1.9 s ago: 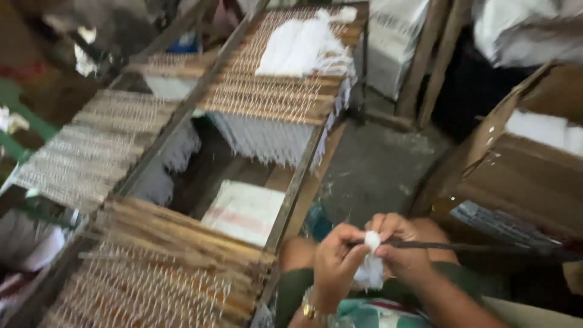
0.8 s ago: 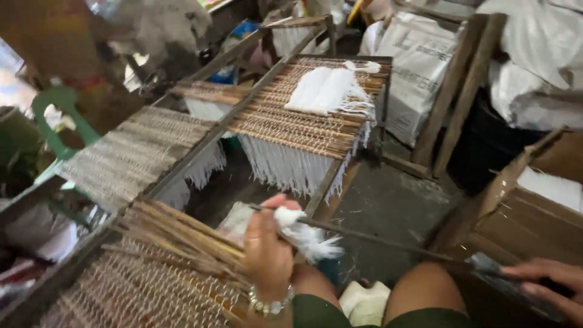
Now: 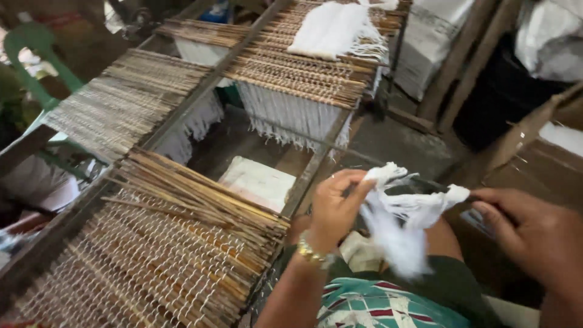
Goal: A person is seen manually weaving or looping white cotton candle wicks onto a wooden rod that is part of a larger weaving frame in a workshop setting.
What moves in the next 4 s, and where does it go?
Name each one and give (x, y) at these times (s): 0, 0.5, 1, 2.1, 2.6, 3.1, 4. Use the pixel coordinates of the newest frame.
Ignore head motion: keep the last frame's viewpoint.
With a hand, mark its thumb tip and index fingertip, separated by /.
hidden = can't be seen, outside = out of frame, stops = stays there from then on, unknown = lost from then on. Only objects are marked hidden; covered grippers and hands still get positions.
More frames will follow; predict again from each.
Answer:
long dark wooden rod: (383, 164) (427, 199) (417, 190) (401, 187) (402, 186) (402, 187) (423, 185)
bundle of white cotton wicks: (405, 214) (421, 235) (428, 216) (420, 231) (422, 225) (424, 229) (461, 235)
left hand: (371, 185)/(369, 178) (363, 186)/(387, 181) (426, 205)/(426, 196) (414, 201)/(416, 193) (425, 212)/(415, 203) (409, 202)/(416, 200) (366, 192)/(374, 192)
right hand: (477, 213)/(468, 197) (422, 213)/(414, 188) (466, 188)/(443, 186) (437, 195)/(429, 190) (446, 189)/(430, 189) (427, 196)/(432, 195) (448, 195)/(444, 187)

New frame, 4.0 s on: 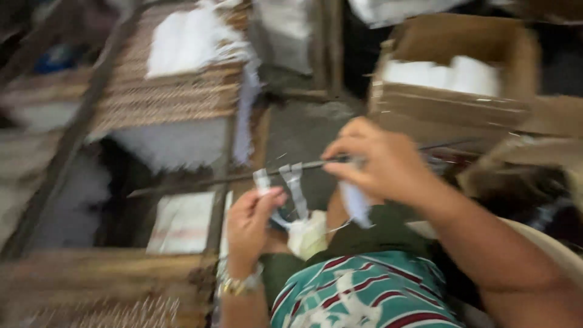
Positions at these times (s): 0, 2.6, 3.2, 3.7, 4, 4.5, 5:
long dark wooden rod: (310, 166) (349, 95) (329, 152) (318, 154) (313, 154) (305, 161) (303, 160)
bundle of white cotton wicks: (355, 196) (402, 144) (369, 187) (373, 201) (371, 195) (364, 204) (355, 192)
left hand: (267, 194)/(277, 190) (348, 145)/(352, 130) (356, 169)/(363, 165) (359, 176)/(366, 167) (343, 166)/(343, 155) (358, 173)/(364, 178) (335, 171)/(343, 168)
right hand: (331, 166)/(327, 160) (416, 103)/(407, 93) (389, 157)/(385, 143) (370, 171)/(378, 152) (371, 164)/(375, 153) (372, 150)/(363, 152) (369, 161)/(361, 153)

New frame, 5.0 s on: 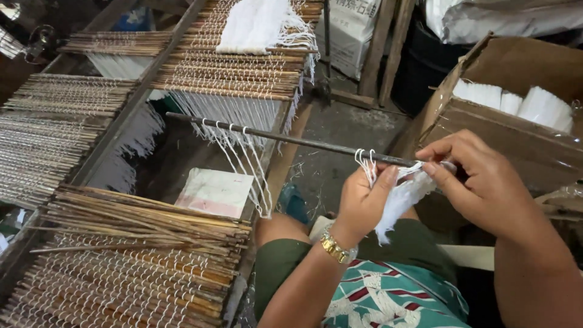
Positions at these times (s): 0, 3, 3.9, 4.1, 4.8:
long dark wooden rod: (360, 153) (380, 125) (312, 137) (308, 137) (299, 144)
bundle of white cotton wicks: (407, 195) (437, 172) (422, 198) (414, 204) (415, 202)
left hand: (392, 170)/(399, 170) (418, 139)/(430, 132) (417, 178)/(415, 167) (416, 180)/(417, 175) (412, 183)/(410, 178)
right hand: (430, 168)/(423, 159) (465, 151)/(451, 134) (448, 168)/(443, 164) (435, 167)/(445, 165) (423, 173)/(439, 170)

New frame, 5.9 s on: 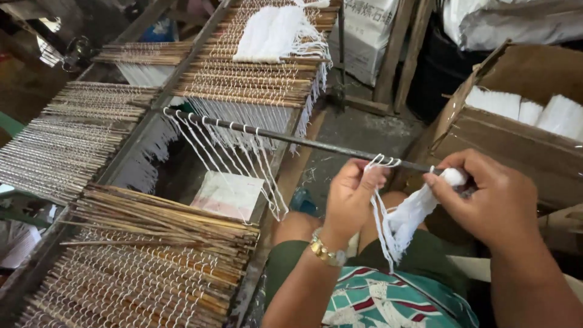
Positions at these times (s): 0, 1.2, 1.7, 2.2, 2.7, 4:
long dark wooden rod: (305, 142) (333, 136) (333, 122) (335, 103) (313, 138) (303, 143)
bundle of white cotton wicks: (414, 210) (431, 188) (435, 175) (439, 159) (418, 211) (418, 210)
left hand: (379, 171)/(383, 172) (279, 155)/(287, 158) (293, 163)/(307, 181) (371, 185)/(381, 191) (397, 170)/(407, 171) (406, 189)/(406, 183)
right hand: (433, 177)/(442, 173) (459, 159)/(465, 156) unknown

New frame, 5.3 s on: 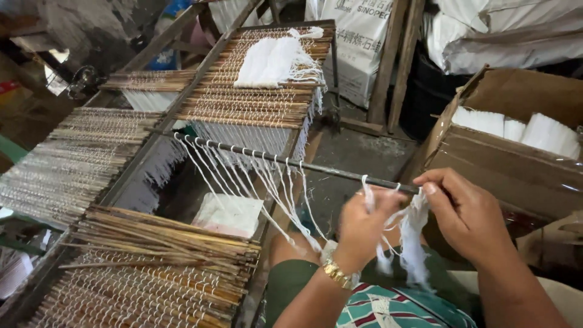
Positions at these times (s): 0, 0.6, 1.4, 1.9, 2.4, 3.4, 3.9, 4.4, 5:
long dark wooden rod: (296, 164) (288, 165) (294, 162) (308, 170) (307, 172) (318, 132) (311, 130) (290, 161) (281, 166)
bundle of white cotton wicks: (414, 232) (406, 229) (412, 226) (407, 223) (418, 222) (418, 193) (406, 184) (392, 222) (394, 225)
left hand: (390, 192)/(397, 193) (406, 202)/(409, 199) (416, 212)/(400, 200) (371, 191)/(377, 198) (340, 187)/(349, 192) (322, 189)/(337, 207) (372, 206)/(378, 208) (374, 182)/(382, 183) (389, 200)/(388, 196)
right hand: (430, 188)/(418, 187) (425, 192)/(415, 187) (431, 184)/(420, 190) (427, 196)/(422, 181) (436, 194)/(436, 190) (433, 152)/(443, 151) (438, 137)/(434, 140) (419, 180)/(414, 175) (412, 185)/(405, 178)

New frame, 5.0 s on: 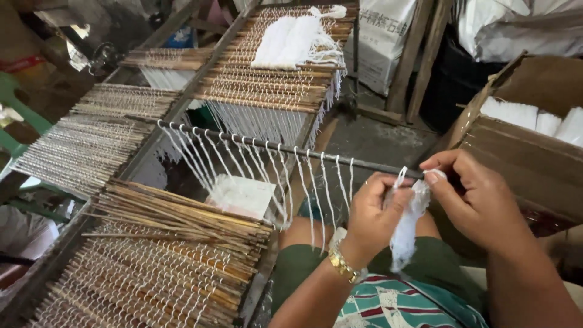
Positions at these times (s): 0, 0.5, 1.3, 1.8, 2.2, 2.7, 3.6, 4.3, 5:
long dark wooden rod: (296, 150) (297, 156) (287, 157) (194, 159) (200, 150) (237, 143) (259, 148) (249, 150) (242, 83)
bundle of white cotton wicks: (410, 217) (402, 215) (403, 206) (464, 217) (518, 227) (418, 244) stops
left hand: (406, 191)/(405, 187) (398, 187)/(401, 186) (382, 178)/(393, 169) (280, 169)/(294, 168) (269, 168)/(285, 167) (330, 166)/(343, 160) (360, 170)/(377, 167) (359, 172)/(362, 169) (314, 206)/(327, 220)
right hand: (433, 177)/(425, 170) (432, 177)/(420, 171) (413, 184)/(413, 176) (543, 184)/(536, 172) (417, 225)/(413, 216) (423, 174)/(412, 164) (405, 170)/(409, 159) (408, 163)/(396, 160) (367, 89)/(349, 68)

